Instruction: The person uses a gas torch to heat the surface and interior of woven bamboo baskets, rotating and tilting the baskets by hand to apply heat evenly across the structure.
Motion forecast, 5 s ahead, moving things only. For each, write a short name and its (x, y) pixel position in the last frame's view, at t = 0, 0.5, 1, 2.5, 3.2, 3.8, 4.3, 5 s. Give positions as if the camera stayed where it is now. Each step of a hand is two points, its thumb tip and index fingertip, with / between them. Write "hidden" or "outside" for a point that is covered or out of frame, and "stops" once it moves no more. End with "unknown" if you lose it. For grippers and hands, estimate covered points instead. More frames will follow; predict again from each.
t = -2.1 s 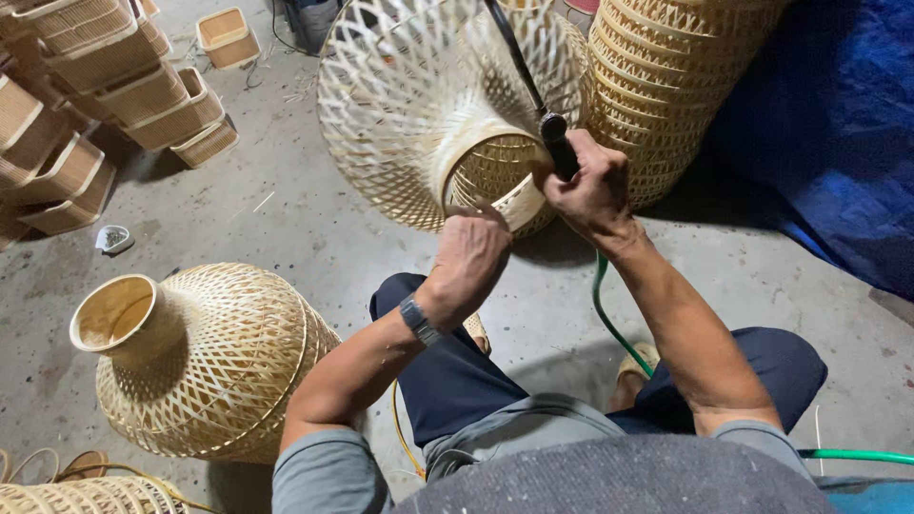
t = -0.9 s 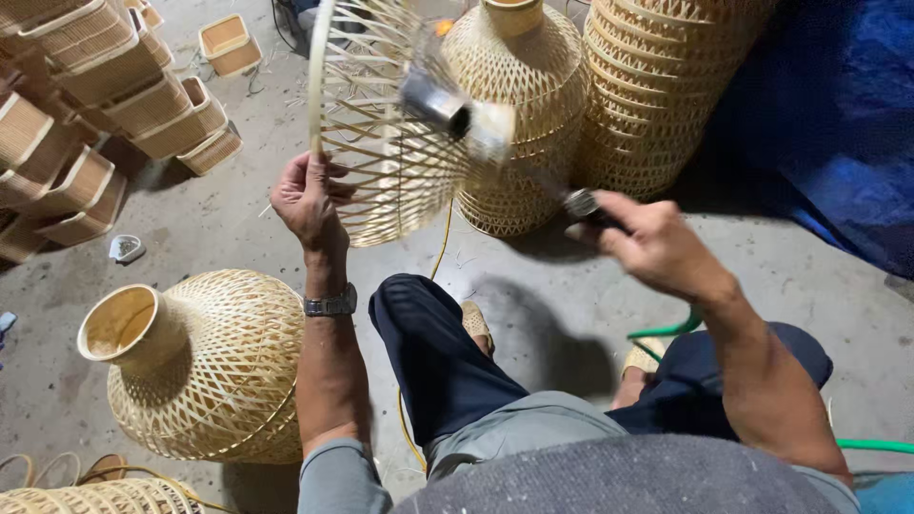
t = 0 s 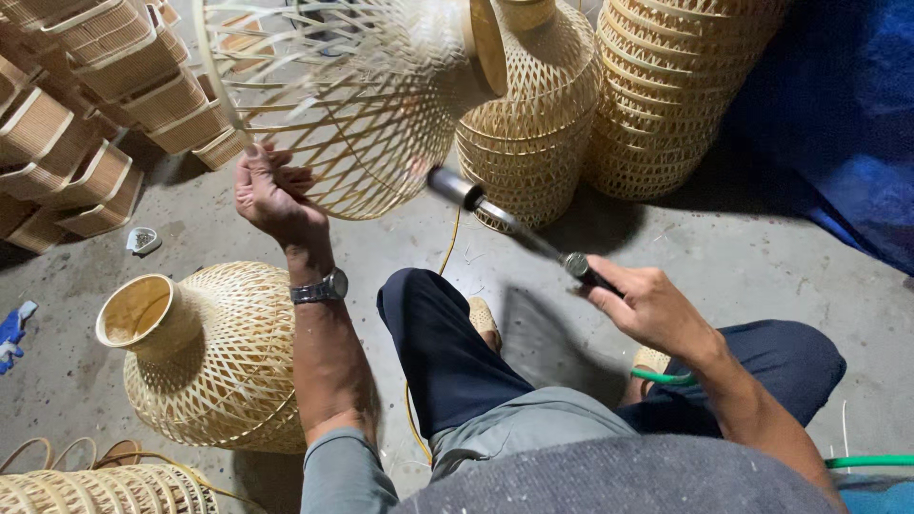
gas torch with green hose: (546, 248) (576, 236) (595, 190) (610, 136) (613, 222) (641, 127) (594, 221) (559, 164)
woven bamboo basket with neck: (350, 93) (327, 87) (317, 89) (319, 88) (309, 83) (341, 108) (315, 79) (332, 82)
left hand: (246, 152)/(267, 147) (215, 156)/(237, 153) (200, 149)/(223, 147) (205, 179)/(227, 175) (189, 170)/(215, 170) (206, 190)/(224, 176) (233, 187)/(252, 184) (246, 177)/(262, 172)
right hand: (587, 297)/(574, 266) (627, 289)/(610, 258) (657, 239)/(631, 224) (658, 184)/(636, 186) (673, 257)/(661, 266) (693, 177)/(670, 178) (640, 261)/(623, 258) (610, 214)/(586, 197)

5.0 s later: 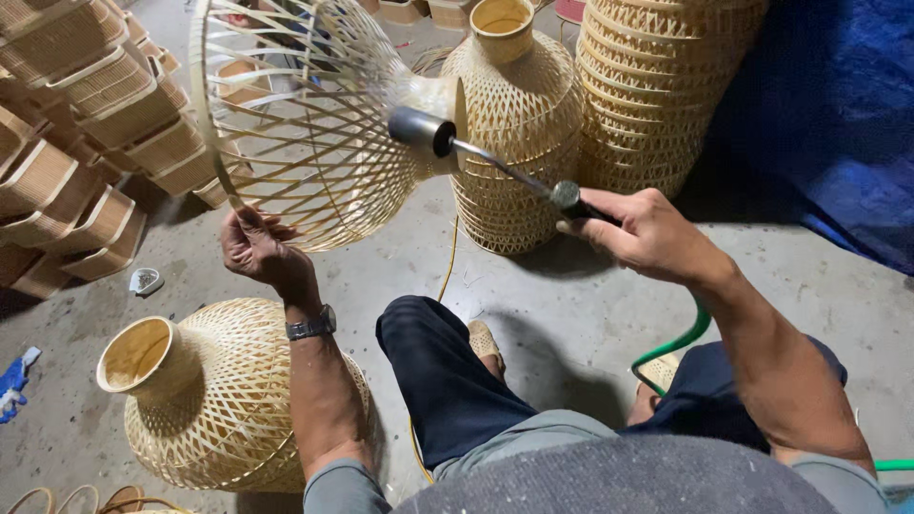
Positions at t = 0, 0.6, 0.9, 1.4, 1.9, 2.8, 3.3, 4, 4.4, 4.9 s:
gas torch with green hose: (534, 186) (515, 184) (507, 222) (570, 224) (599, 224) (632, 203) (655, 209) (686, 220) (719, 227) (699, 229)
woven bamboo basket with neck: (317, 121) (307, 137) (297, 148) (196, 229) (182, 347) (197, 352) (201, 360) stops
woven bamboo basket with neck: (514, 89) (514, 89) (514, 89) (514, 89) (514, 89) (514, 89) (514, 89) (514, 89) (514, 89) (490, 88)
left hand: (238, 214)/(253, 208) (235, 217)/(249, 211) (226, 218)/(246, 217) (124, 318)/(147, 318) (172, 457)/(185, 458) (178, 309)/(170, 325) (257, 299)/(202, 285) (472, 136)/(464, 109) (463, 25)/(432, 49) (459, 46)/(460, 59)
right hand: (585, 230)/(562, 216) (565, 237)/(545, 216) (558, 265)/(539, 238) (610, 266)/(598, 236) (640, 268)/(628, 256) (651, 260)/(654, 259) (664, 267)/(669, 268) (687, 275)/(691, 263) (712, 283)/(715, 282) (697, 282)/(698, 276)

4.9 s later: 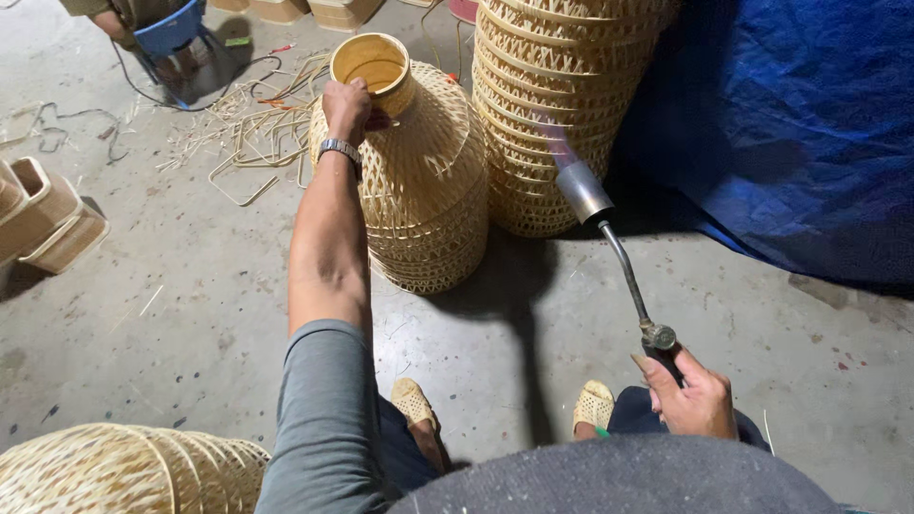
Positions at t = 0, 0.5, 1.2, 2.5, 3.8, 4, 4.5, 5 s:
gas torch with green hose: (638, 300) (632, 312) (463, 361) (501, 311) (553, 275) (590, 210) (484, 196) (496, 196)
woven bamboo basket with neck: (400, 131) (381, 77) (155, 238) (170, 254) (313, 246) (392, 263) (406, 313) (405, 307)
left hand: (359, 80)/(362, 95) (251, 53)/(268, 68) (180, 319)/(196, 294) (167, 346)/(181, 319) (186, 328)/(181, 316) (252, 325)/(266, 315) (317, 332)/(328, 333) (320, 330)/(355, 325)
right hand: (643, 362)/(642, 350) (636, 378)/(635, 361) (506, 423)/(492, 379) (529, 373)/(518, 347) (567, 354)/(566, 343) (561, 289)/(579, 285) (479, 259)/(483, 248) (477, 223)/(489, 214)

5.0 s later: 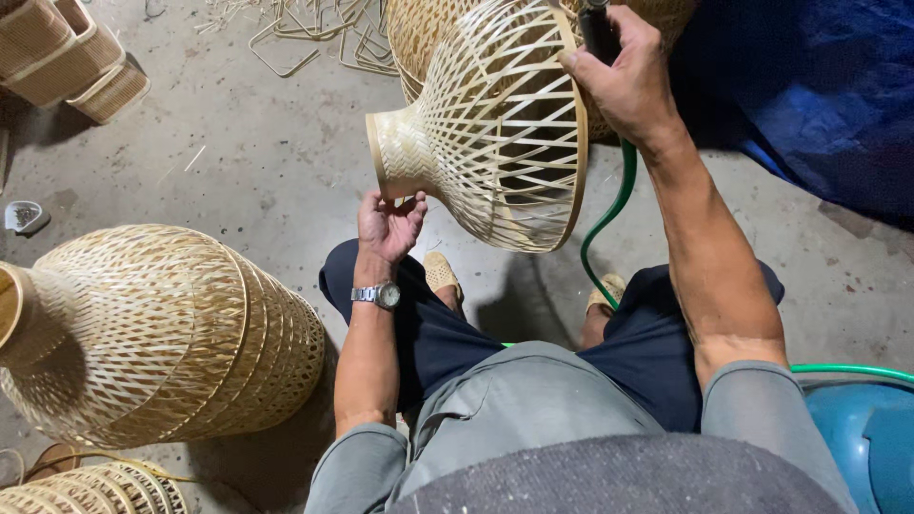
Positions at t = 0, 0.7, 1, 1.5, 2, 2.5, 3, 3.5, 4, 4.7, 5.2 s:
gas torch with green hose: (594, 20) (532, 165) (542, 157) (510, 206) (529, 179) (518, 180) (531, 176) (515, 189) (528, 186) (544, 184) (574, 124)
woven bamboo basket with neck: (488, 131) (304, 59) (260, 51) (269, 58) (269, 62) (288, 69) (298, 73) (316, 79) (327, 79) (344, 83) (376, 76)
left hand: (384, 184)/(417, 184) (304, 172)/(288, 143) (266, 177)/(250, 154) (297, 175)/(282, 148) (297, 178)/(281, 152) (304, 189)/(293, 165) (297, 187)/(281, 171) (289, 178)/(279, 159) (301, 181)/(276, 154) (291, 197)/(279, 152) (312, 169)/(323, 144)
right hand: (570, 51)/(583, 44) (559, 233)/(552, 207) (564, 230)/(558, 216) (545, 252)/(536, 229) (559, 236)/(551, 214) (549, 236)/(544, 210) (556, 233)/(556, 207) (545, 246)/(542, 230) (560, 239)/(552, 221) (577, 240)/(570, 225) (587, 200)/(589, 187)

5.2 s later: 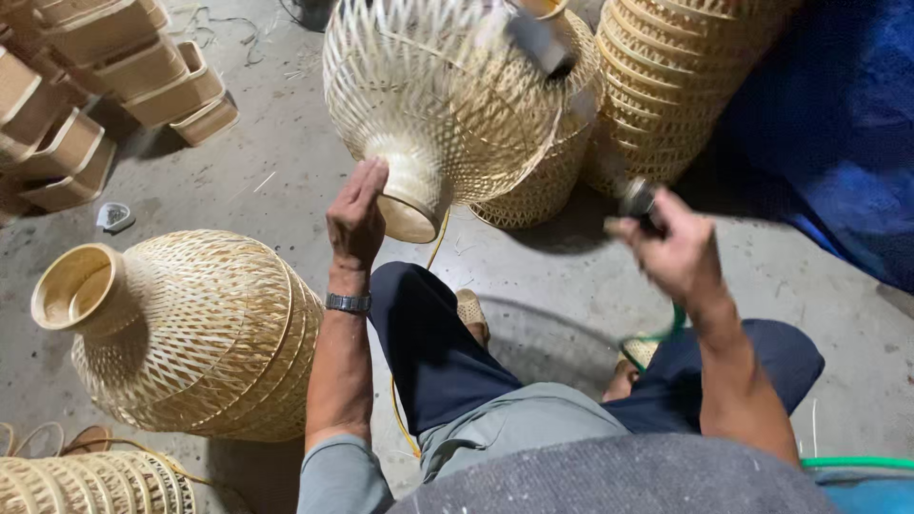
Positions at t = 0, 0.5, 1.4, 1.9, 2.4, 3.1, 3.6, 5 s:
gas torch with green hose: (611, 164) (641, 79) (614, 186) (561, 202) (520, 235) (530, 217) (526, 215) (510, 229)
woven bamboo basket with neck: (436, 109) (505, 142) (406, 96) (351, 88) (356, 82) (332, 96) (331, 113) (329, 100)
left hand: (368, 183)/(381, 162) (423, 225)/(428, 213) (337, 186)/(350, 167) (295, 174)/(310, 153) (297, 164)/(304, 141) (342, 178)/(345, 167) (331, 180)/(320, 162) (388, 205)/(386, 187)
right hand: (617, 234)/(620, 223) (612, 135)/(624, 138) (638, 248)/(624, 239) (572, 260)/(575, 258) (552, 280)/(543, 257) (558, 270)/(546, 256) (556, 271)/(543, 244) (554, 274)/(537, 262)

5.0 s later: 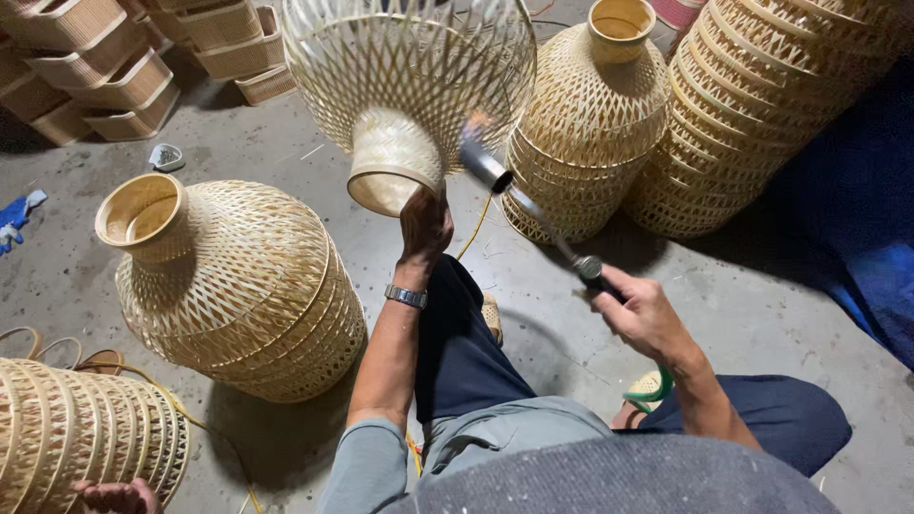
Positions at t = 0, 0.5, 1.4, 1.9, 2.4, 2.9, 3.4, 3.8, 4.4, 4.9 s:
gas torch with green hose: (561, 243) (606, 200) (644, 183) (641, 91) (717, 70) (689, 151) (611, 225) (606, 239) (745, 208) (636, 163)
woven bamboo basket with neck: (407, 89) (436, 90) (466, 91) (469, 92) (464, 91) (471, 86) (472, 87) (422, 90) (423, 142) (501, 173)
left hand: (442, 199)/(444, 181) (444, 208)/(451, 196) (461, 198)/(458, 184) (460, 202)/(456, 187) (443, 204)/(446, 186) (446, 183)/(450, 175) (392, 136)/(407, 122) (391, 169)/(403, 150) (361, 178)/(383, 157) (442, 175)/(476, 155)
right hand: (598, 296)/(582, 280) (635, 264)/(618, 240) (661, 243)/(658, 246) (673, 151)/(674, 149) (745, 121)/(756, 146) (727, 208)/(709, 202) (651, 273)/(641, 248) (639, 280)/(634, 286) (780, 257)/(768, 275) (663, 225)/(654, 200)

